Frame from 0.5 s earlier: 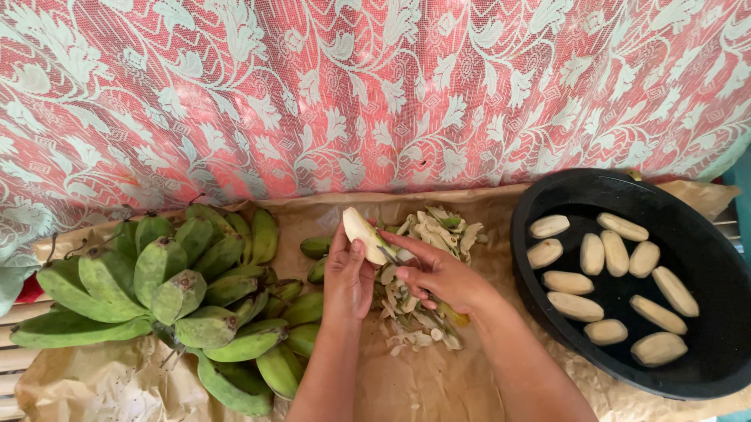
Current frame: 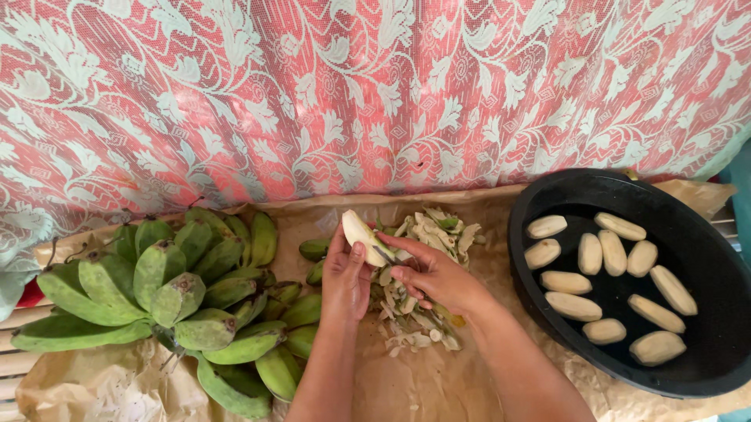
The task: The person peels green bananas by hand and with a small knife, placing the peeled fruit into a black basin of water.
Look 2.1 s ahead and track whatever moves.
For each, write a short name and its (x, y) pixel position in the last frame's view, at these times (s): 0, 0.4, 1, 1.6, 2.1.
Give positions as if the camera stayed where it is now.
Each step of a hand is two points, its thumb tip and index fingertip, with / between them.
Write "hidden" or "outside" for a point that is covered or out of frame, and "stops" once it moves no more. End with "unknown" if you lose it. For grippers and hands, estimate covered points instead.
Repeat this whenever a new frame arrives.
partly peeled green banana: (365, 238) (368, 238) (376, 243) (348, 234) (348, 233)
small yellow-handled knife: (420, 287) (428, 294) (441, 284) (389, 272) (388, 270)
strip of banana peel: (395, 253) (401, 249) (408, 229) hidden hidden
left hand: (360, 245)/(352, 217) (361, 246)/(356, 218) (373, 255)/(366, 219) (336, 238)/(343, 220) (336, 238)/(343, 219)
right hand: (394, 273)/(382, 238) (400, 261)/(383, 234) (415, 245)/(398, 241) (380, 288)/(387, 224) (373, 283)/(372, 232)

